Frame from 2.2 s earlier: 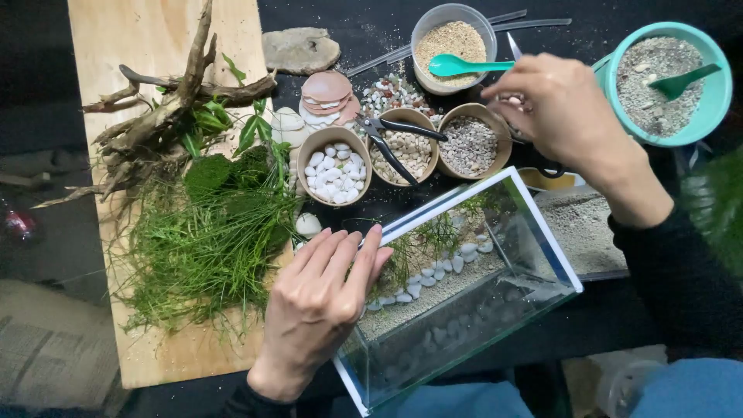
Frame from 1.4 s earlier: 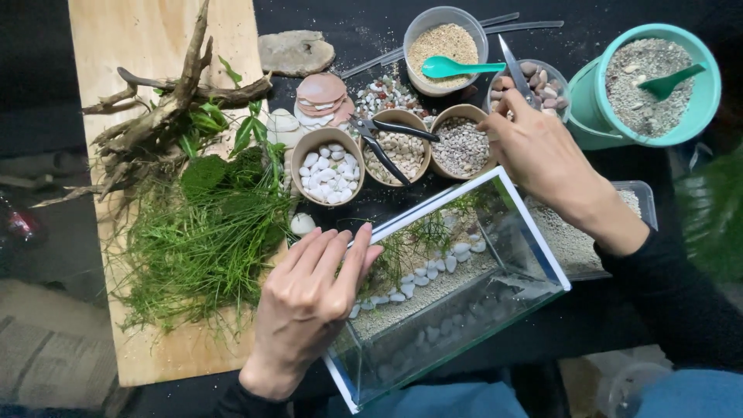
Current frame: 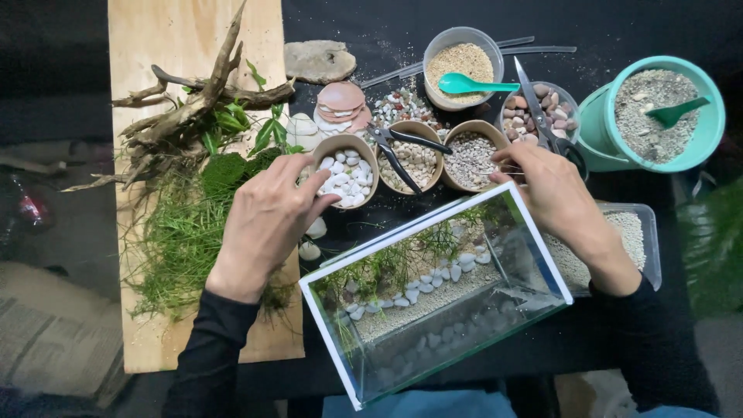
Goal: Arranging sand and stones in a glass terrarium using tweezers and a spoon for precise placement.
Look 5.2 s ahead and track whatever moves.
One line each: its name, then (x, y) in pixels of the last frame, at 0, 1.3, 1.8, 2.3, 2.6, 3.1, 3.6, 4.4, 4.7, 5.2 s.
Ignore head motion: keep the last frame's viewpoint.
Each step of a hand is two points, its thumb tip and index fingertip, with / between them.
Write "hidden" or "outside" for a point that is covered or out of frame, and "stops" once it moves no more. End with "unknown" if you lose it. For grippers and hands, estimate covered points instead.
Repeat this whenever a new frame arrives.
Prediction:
metal tweezers: (509, 172) (482, 149) (507, 149) (527, 261) (491, 245) (490, 243) (569, 158) (483, 144) (481, 142) (508, 141)
left hand: (330, 191)/(321, 177) (390, 259)/(353, 257) (393, 254)/(360, 256) (391, 253)/(366, 238) (391, 253)/(366, 240) (391, 254)/(366, 241) (398, 261)/(367, 237) stops
right hand: (490, 178)/(495, 160) (480, 157)/(481, 144) (503, 162)/(506, 144) (531, 275)/(528, 249) (508, 247)/(508, 240) (501, 253)/(501, 235) (580, 183)/(587, 144) (479, 151)/(486, 138) (479, 149)/(486, 139) (518, 155)/(524, 138)

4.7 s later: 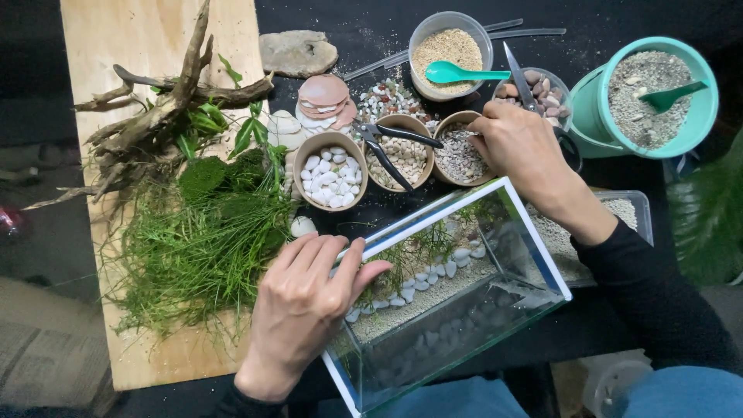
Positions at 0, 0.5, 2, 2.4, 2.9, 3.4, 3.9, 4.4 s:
metal tweezers: (471, 134) (500, 134) (483, 240) (516, 243) (497, 138) (473, 134) (504, 136) (506, 247)
right hand: (470, 141)/(477, 130) (512, 148)/(517, 130) (490, 246)/(497, 235) (523, 258)/(519, 229) (493, 149)/(497, 140) (472, 143)/(479, 128) (516, 150)/(522, 129) (514, 262)/(510, 239)

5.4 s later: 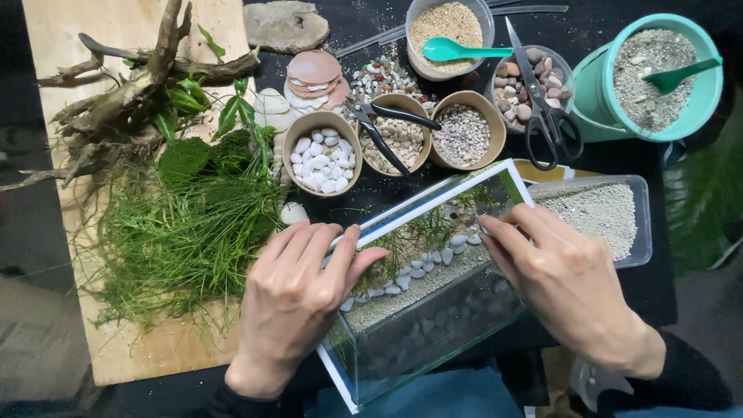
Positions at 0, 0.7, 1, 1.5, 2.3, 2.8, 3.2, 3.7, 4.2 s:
metal tweezers: (479, 225) (475, 228) (500, 230) (489, 112) (480, 118) (476, 260) (445, 249) (514, 236) hidden
right hand: (486, 238)/(490, 221) (480, 238)/(483, 220) (507, 242)/(504, 217) (485, 120)/(500, 105) (475, 126)/(480, 115) (487, 275)/(479, 252) (452, 255)/(451, 235) (520, 250)/(518, 228) (518, 237)/(496, 237)

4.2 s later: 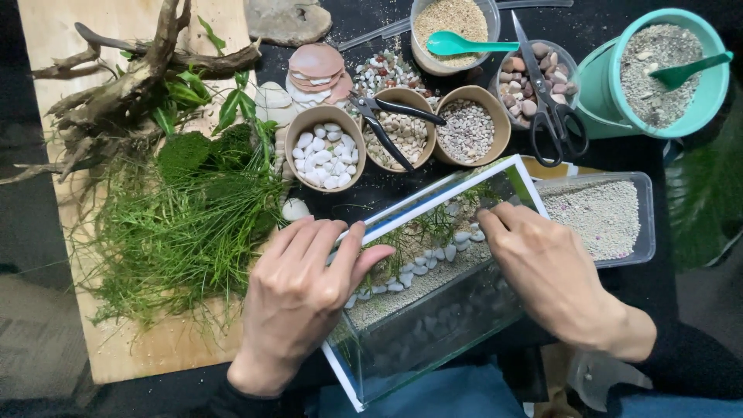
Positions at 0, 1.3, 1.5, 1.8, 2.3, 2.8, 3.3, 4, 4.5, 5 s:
metal tweezers: hidden hidden hidden hidden hidden hidden hidden (490, 234) (544, 108) (476, 110)
right hand: (523, 233)/(501, 234) (503, 224)/(498, 232) (504, 224)/(499, 230) (498, 223)/(497, 227) (497, 226)/(497, 232) (502, 229)/(497, 231) (505, 228)/(497, 232) (523, 245)/(490, 212) (553, 127)/(551, 93) (475, 120)/(487, 105)

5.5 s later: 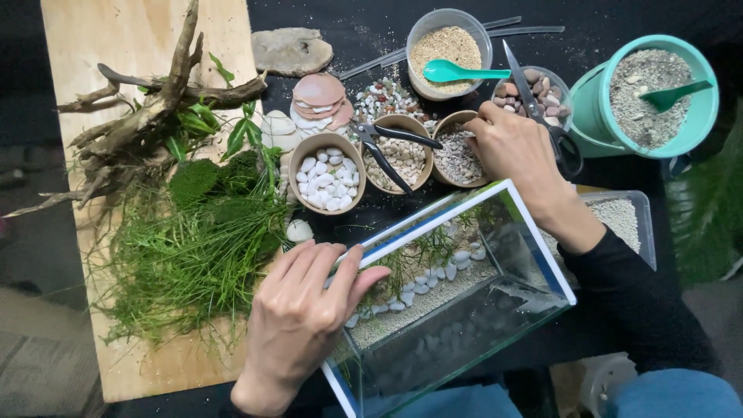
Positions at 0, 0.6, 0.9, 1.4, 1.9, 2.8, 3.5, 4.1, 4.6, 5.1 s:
metal tweezers: (470, 135) (466, 132) (478, 131) (504, 271) (446, 268) (439, 278) (482, 257) (523, 132) (480, 139) (468, 142)
right hand: (468, 142)/(477, 129) (468, 140)/(471, 131) (476, 136)/(479, 127) (514, 296)/(505, 258) (459, 277)/(449, 257) (451, 287)/(444, 265) (509, 293)/(480, 260) (517, 142)/(518, 121) (480, 154)/(487, 133) (465, 157)/(470, 134)

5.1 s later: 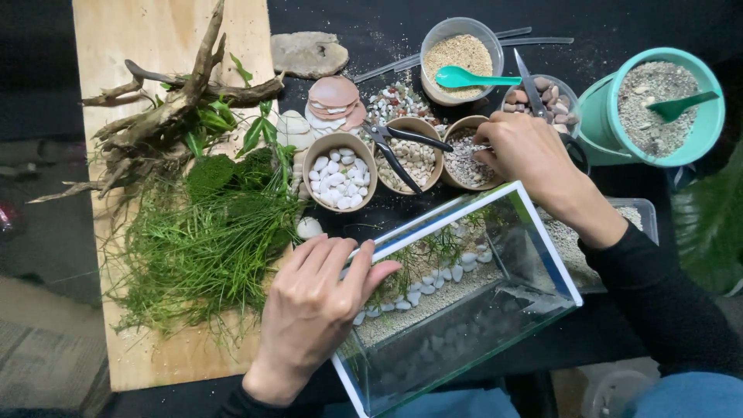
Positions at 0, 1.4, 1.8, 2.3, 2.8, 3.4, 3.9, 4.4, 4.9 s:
metal tweezers: (477, 146) (475, 147) (475, 146) (471, 143) (472, 141) (504, 139) (485, 289) (435, 282) (427, 278)
right hand: (474, 161)/(479, 139) (474, 155)/(477, 143) (474, 157)/(480, 141) (470, 155)/(473, 136) (473, 153)/(475, 136) (509, 152)/(507, 130) (498, 307)/(483, 276) (465, 288)/(439, 274) (463, 282)/(430, 265)

